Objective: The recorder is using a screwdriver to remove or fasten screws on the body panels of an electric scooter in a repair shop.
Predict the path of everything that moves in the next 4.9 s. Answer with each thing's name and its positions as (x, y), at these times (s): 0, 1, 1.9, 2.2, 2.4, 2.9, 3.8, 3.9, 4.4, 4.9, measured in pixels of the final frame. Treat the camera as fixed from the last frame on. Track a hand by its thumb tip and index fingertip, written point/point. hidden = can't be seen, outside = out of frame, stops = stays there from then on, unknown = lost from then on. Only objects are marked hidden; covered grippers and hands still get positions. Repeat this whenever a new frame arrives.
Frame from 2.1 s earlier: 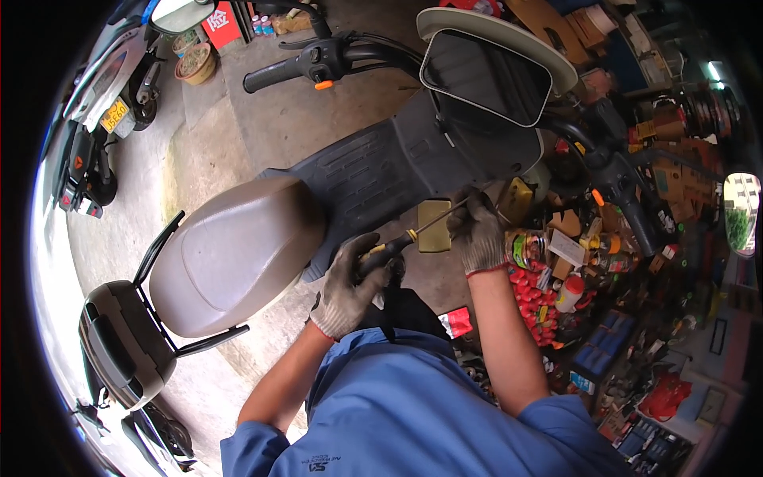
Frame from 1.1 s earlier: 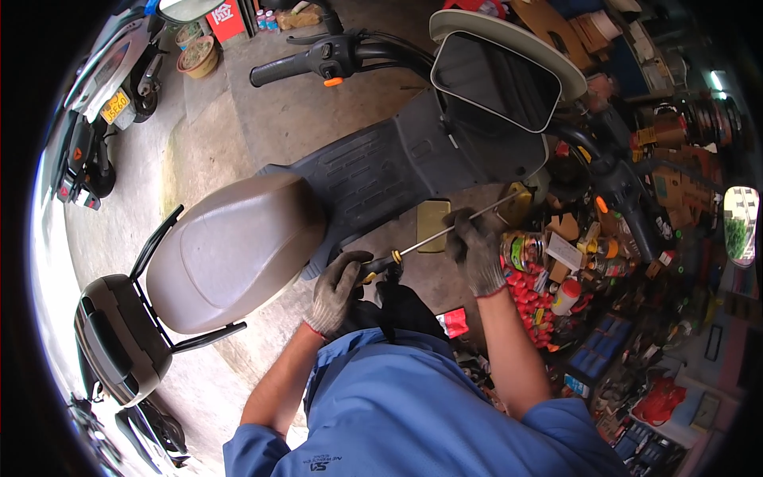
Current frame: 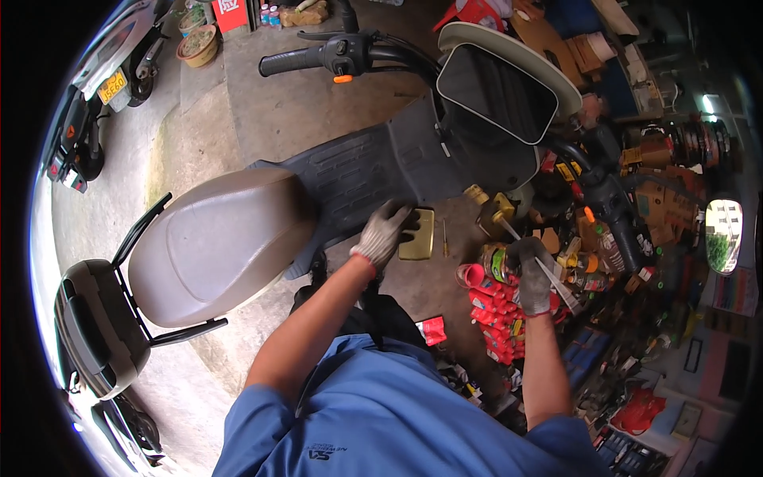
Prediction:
long screwdriver with black and yellow handle: (527, 249) (512, 260) (517, 247) (510, 265) (507, 270) (461, 289) (416, 274) (414, 268) (422, 232) (407, 223)
left hand: (410, 205)/(415, 203) (472, 163)/(483, 171) (483, 187)/(485, 179) (478, 182)/(483, 175) (475, 185)/(478, 178) (393, 238)/(398, 237) (412, 246)/(407, 243) (416, 245)/(412, 240) (408, 236)/(401, 242) (385, 243)/(382, 231)
right hand: (524, 247)/(514, 257) (511, 256)/(506, 258) (516, 252)/(509, 258) (513, 267)/(507, 274) (508, 269)/(501, 278) (460, 287)/(452, 288) (417, 270)/(413, 276) (416, 264)/(413, 270) (443, 219)/(432, 225) (441, 202)/(432, 204)

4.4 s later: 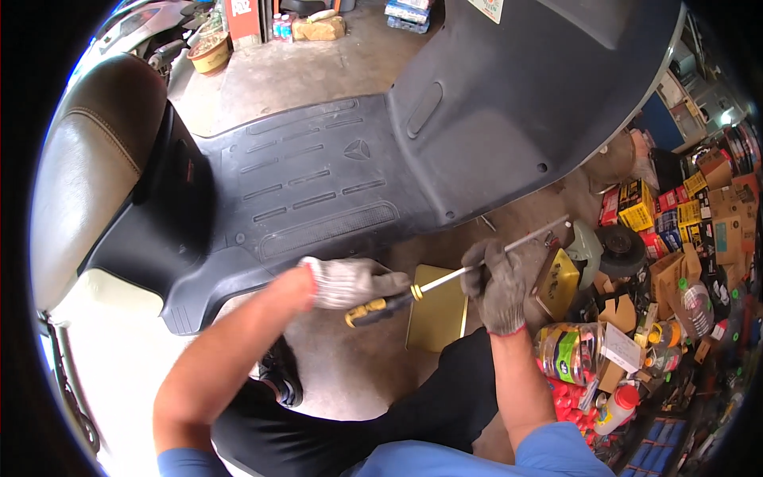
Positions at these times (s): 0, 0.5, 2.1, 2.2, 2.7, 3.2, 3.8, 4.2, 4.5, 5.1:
long screwdriver with black and yellow handle: (444, 279) (399, 239) (430, 211) (432, 207) (427, 212) (423, 207) stops
left hand: (409, 288)/(394, 306) (326, 285)/(331, 255) (344, 237)/(349, 244) (347, 259)/(334, 219) (337, 259)/(329, 237) (319, 235)/(332, 240) (304, 228)/(325, 224) (306, 236)/(315, 216) (318, 245)/(312, 210) (334, 256)/(316, 214)
right hand: (498, 238)/(470, 261) (493, 185)/(470, 197) (473, 180)/(453, 195) (473, 177)/(452, 193) (472, 179)/(451, 192) (464, 188)/(447, 186) (459, 187)/(455, 186) (461, 185)/(457, 186) (462, 186)/(458, 185) (466, 186)/(462, 176)

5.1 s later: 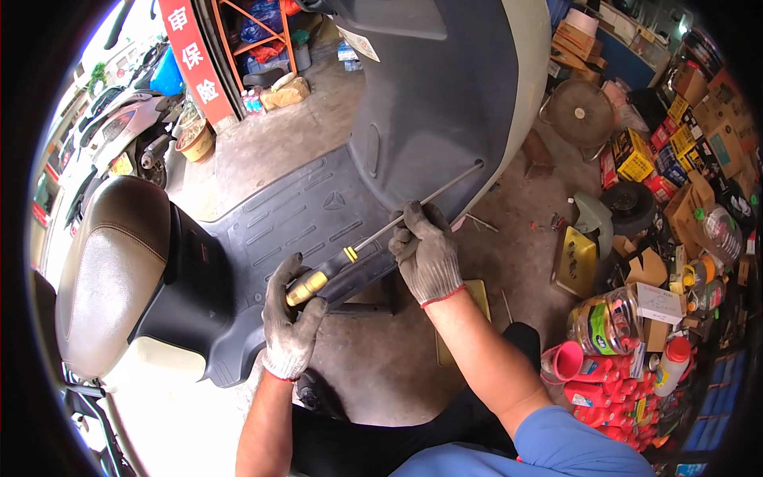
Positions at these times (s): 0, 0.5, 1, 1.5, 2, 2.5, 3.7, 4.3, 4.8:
long screwdriver with black and yellow handle: (374, 237) (377, 245) (367, 283) (379, 348) (352, 311) (346, 289) (353, 287) stops
left hand: (313, 290)/(300, 263) (300, 285)/(307, 265) (323, 313)/(329, 307) (351, 366)/(349, 363) (322, 349)/(317, 332) (303, 328)/(296, 307) (309, 323)/(304, 308) (313, 327)/(306, 308) (308, 317)/(309, 310)
right hand: (411, 206)/(406, 198) (417, 202)/(417, 205) (388, 250)/(389, 253) (474, 299)/(465, 298) (410, 275)/(399, 274) (408, 247)/(398, 247) stops

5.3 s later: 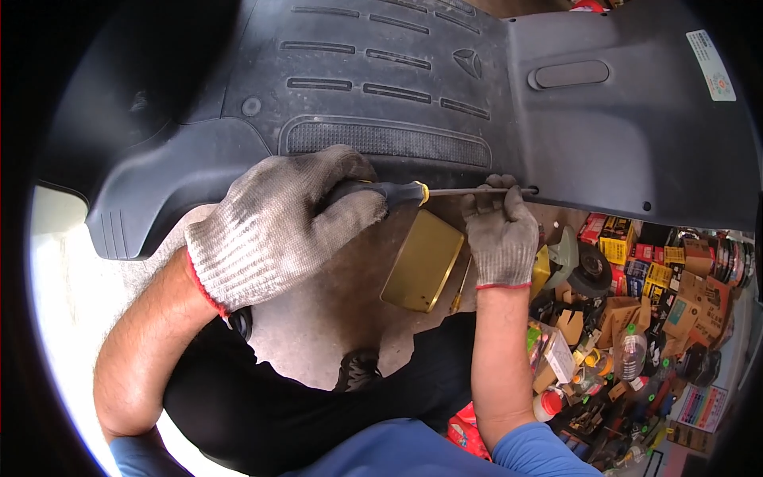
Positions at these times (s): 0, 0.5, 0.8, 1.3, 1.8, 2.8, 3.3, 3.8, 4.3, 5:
long screwdriver with black and yellow handle: (436, 192) (433, 192) (434, 185) (437, 188) (429, 183) (416, 170) (415, 180) (422, 182) (428, 186) (430, 185)
left hand: (373, 204)/(355, 191) (370, 210)/(360, 183) (373, 197)/(360, 171) (374, 188)/(353, 186) (336, 159)/(325, 195) (312, 182)/(303, 164) (316, 154)/(307, 170) (333, 191)/(321, 170) (342, 178)/(321, 175) (342, 181)/(326, 166)
right hand: (516, 188)/(508, 180) (516, 189)/(508, 181) (515, 188)/(507, 178) (481, 181)/(467, 173) (464, 171)/(450, 169) (455, 165)/(447, 161) (463, 168)/(454, 169) (466, 169)/(457, 173) (475, 171)/(467, 175) (476, 176)/(470, 175)

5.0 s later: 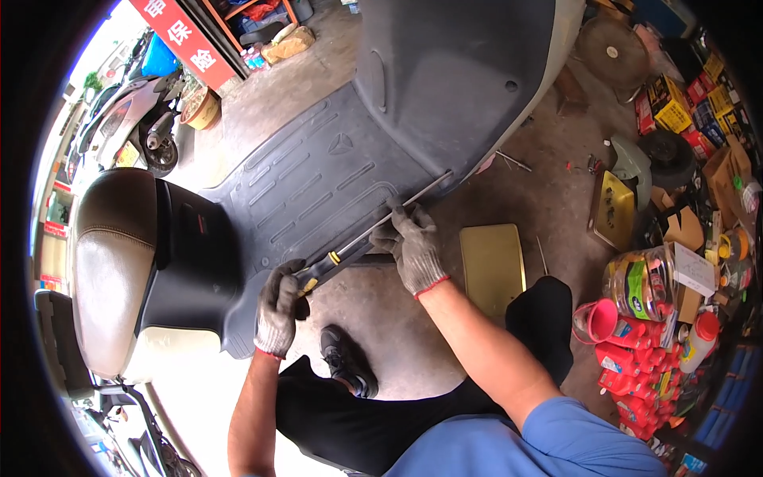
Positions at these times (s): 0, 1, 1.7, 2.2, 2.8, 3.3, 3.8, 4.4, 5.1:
long screwdriver with black and yellow handle: (358, 240) (363, 246) (376, 271) (538, 169) (558, 171) (554, 165) (539, 161) (581, 214) (499, 276)
left hand: (292, 276)/(303, 268) (295, 274)/(317, 280) (323, 302)/(326, 295) (347, 293)/(352, 283) (356, 292)/(361, 277) (444, 207)/(459, 211) (434, 182)/(461, 174) (464, 224)/(471, 229) (488, 292)/(480, 288)
right hand: (393, 206)/(391, 208) (401, 200)/(400, 205) (409, 236)/(401, 256) (620, 150)/(610, 179) (634, 162)/(619, 180) (628, 149)/(619, 172) (626, 151)/(608, 165) (641, 226)/(627, 233) (523, 249)/(517, 258)

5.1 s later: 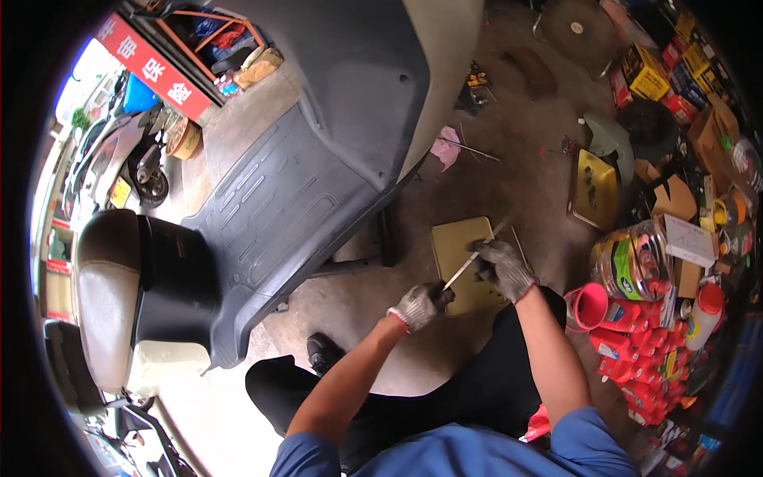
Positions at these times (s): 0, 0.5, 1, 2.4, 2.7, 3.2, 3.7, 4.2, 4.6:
long screwdriver with black and yellow handle: (460, 272) (411, 282) (414, 282) (477, 367) (389, 347) (359, 304) (323, 356) (474, 386) hidden
flat gold metal tray: (466, 265) (469, 266) (470, 266) (383, 284) (280, 229) (253, 220) stops
left hand: (449, 289)/(445, 286) (390, 313)/(388, 308) (392, 317)/(386, 314) (423, 405)/(430, 383) (360, 389)/(374, 372) (340, 360)/(351, 349) (329, 449)/(331, 412) outside/(408, 438) (517, 288)/(506, 265)
right hand: (482, 241)/(478, 251) (492, 282)/(497, 277) (499, 283)/(505, 279) (475, 241)/(465, 237) (348, 188)/(342, 187) (317, 186)/(317, 182) (333, 407)/(340, 411) (491, 449)/(483, 449) (639, 411)/(640, 396)

